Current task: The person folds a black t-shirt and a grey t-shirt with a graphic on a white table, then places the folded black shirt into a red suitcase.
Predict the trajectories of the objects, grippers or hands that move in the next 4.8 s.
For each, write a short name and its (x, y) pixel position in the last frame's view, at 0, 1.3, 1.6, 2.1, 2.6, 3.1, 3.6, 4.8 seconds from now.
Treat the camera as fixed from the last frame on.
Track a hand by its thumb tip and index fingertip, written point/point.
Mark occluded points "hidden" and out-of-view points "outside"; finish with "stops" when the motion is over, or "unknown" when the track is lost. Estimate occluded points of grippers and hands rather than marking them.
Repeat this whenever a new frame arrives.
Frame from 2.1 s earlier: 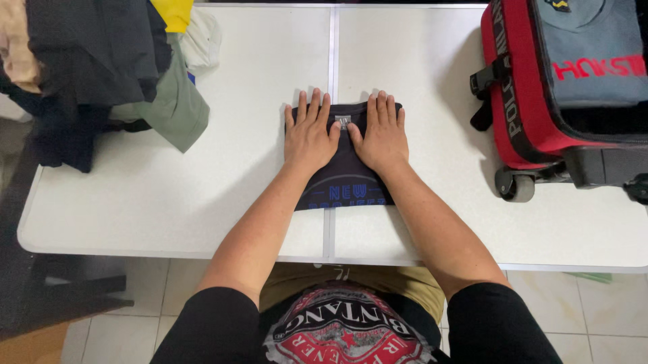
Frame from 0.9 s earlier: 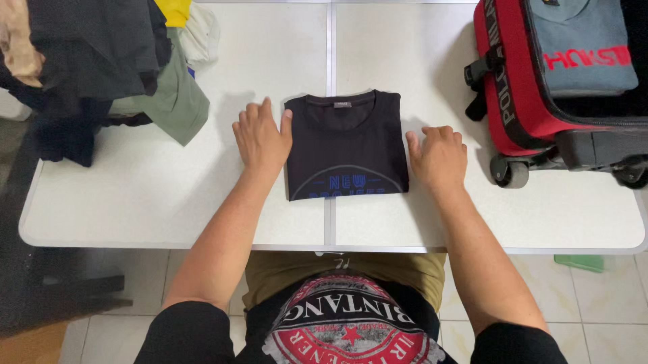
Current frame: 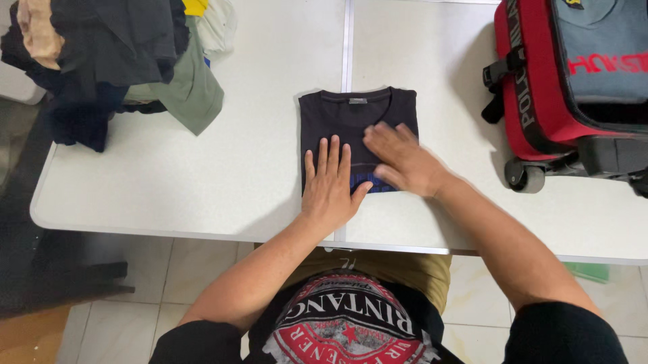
black t-shirt with blue lettering: (358, 140) (357, 140) (362, 137) (358, 152) (369, 168) (545, 81) (607, 58) (558, 71)
left hand: (369, 186)/(345, 147) (313, 154)/(289, 147) (324, 137)/(306, 140) (327, 148)/(324, 155) (327, 162)/(323, 136) (459, 75)/(463, 12) (552, 41)/outside (504, 75)/(525, 52)
right hand: (374, 172)/(370, 137) (410, 135)/(428, 142) (396, 137)/(420, 135) (397, 139)/(400, 143) (409, 144)/(397, 143) (631, 60)/(623, 25) outside (620, 41)/(623, 22)

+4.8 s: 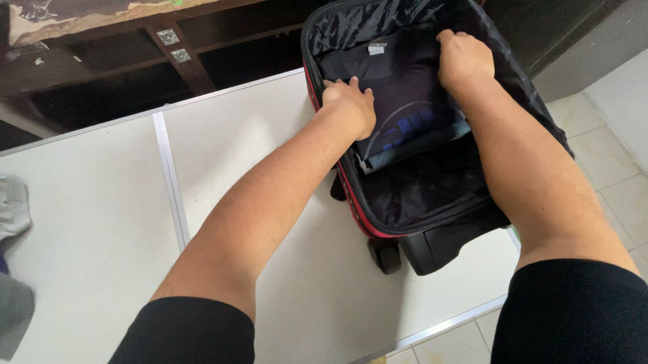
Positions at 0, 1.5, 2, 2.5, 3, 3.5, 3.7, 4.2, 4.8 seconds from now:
black t-shirt with blue lettering: (403, 96) (398, 109) (398, 105) (401, 100) (398, 95) (395, 100) (393, 102) (395, 95) (391, 95)
left hand: (356, 118)/(368, 86) (368, 61)/(366, 51) (379, 101)/(359, 73) (377, 126)/(349, 105) (375, 122)/(346, 103) (366, 131)/(338, 105) (362, 133)/(338, 104) (362, 135)/(335, 104) (359, 134)/(332, 105)
right hand: (445, 52)/(441, 33) (367, 97)/(360, 60) (371, 75)/(359, 48) (396, 74)/(408, 42) (418, 70)/(439, 80) (389, 72)/(402, 40) (403, 60)/(411, 32) (443, 106)/(446, 116) (426, 54)/(421, 45)

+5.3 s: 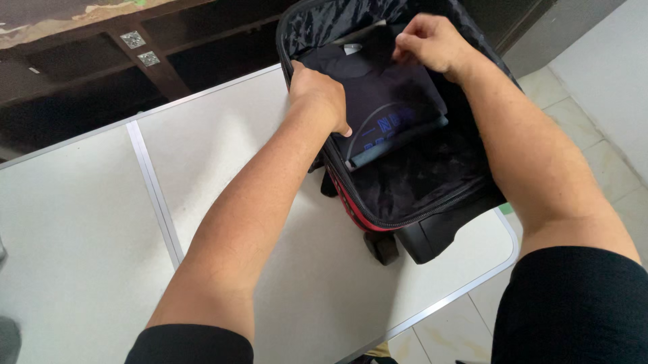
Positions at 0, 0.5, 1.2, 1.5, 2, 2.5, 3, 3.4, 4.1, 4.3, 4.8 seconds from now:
black t-shirt with blue lettering: (377, 94) (381, 91) (377, 92) (377, 91) (378, 91) (378, 92) (378, 89) (378, 88) (382, 91) (399, 95) (366, 180)
left hand: (348, 137)/(320, 107) (352, 135)/(319, 107) (342, 73)/(346, 36) (341, 57)/(353, 32) (354, 46)/(357, 41) (359, 66)/(355, 43) (352, 50)/(356, 52) (346, 49)/(352, 46) (351, 64)/(356, 41) (365, 77)/(371, 53) (285, 304)/(287, 283)
right hand: (400, 38)/(398, 44) (413, 106)/(424, 123) (391, 98)/(395, 79) (396, 99)/(398, 81) (398, 100)/(398, 80) (404, 97)/(397, 79) (403, 95)/(396, 75) (404, 96)/(398, 78) (440, 81)/(439, 80) (440, 59)/(443, 59) (295, 278)/(288, 250)

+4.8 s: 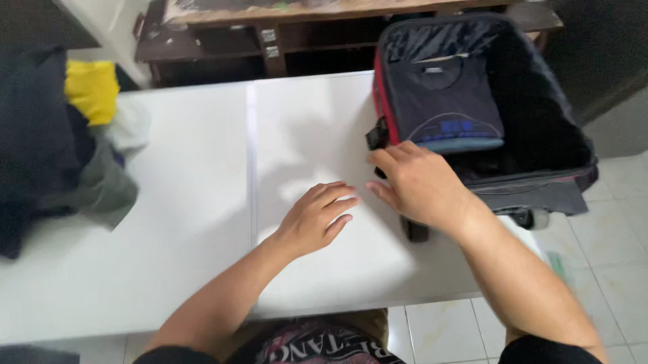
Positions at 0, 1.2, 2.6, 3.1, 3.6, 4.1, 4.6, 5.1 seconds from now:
dark grey graphic t-shirt: (30, 126) outside (132, 310) hidden (175, 282) (229, 224) (216, 210) (223, 223)
left hand: (351, 219)/(359, 201) (142, 158)/(138, 154) (164, 263)/(145, 263) (132, 354)/(103, 348) (133, 114)/(98, 84) (286, 290)/(280, 259) (282, 298)/(279, 269) (255, 266)/(262, 267)
right hand: (372, 187)/(376, 162) (343, 238)/(349, 223) (367, 199)/(371, 194) unknown

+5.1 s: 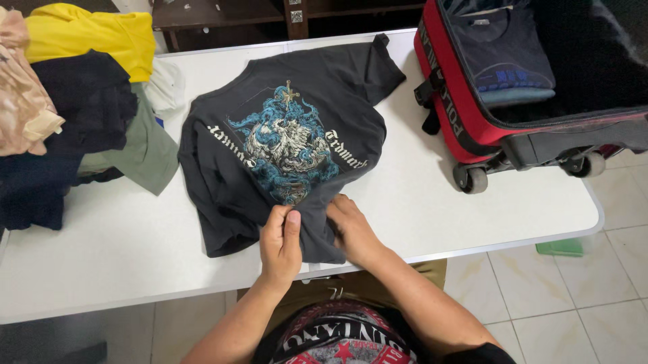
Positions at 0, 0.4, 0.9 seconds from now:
dark grey graphic t-shirt: (287, 147) (303, 140) (281, 157)
left hand: (296, 214)/(300, 217) (299, 227)/(281, 213) (298, 230)/(305, 217)
right hand: (328, 231)/(319, 209) (349, 210)/(345, 198) (362, 231)/(360, 211)

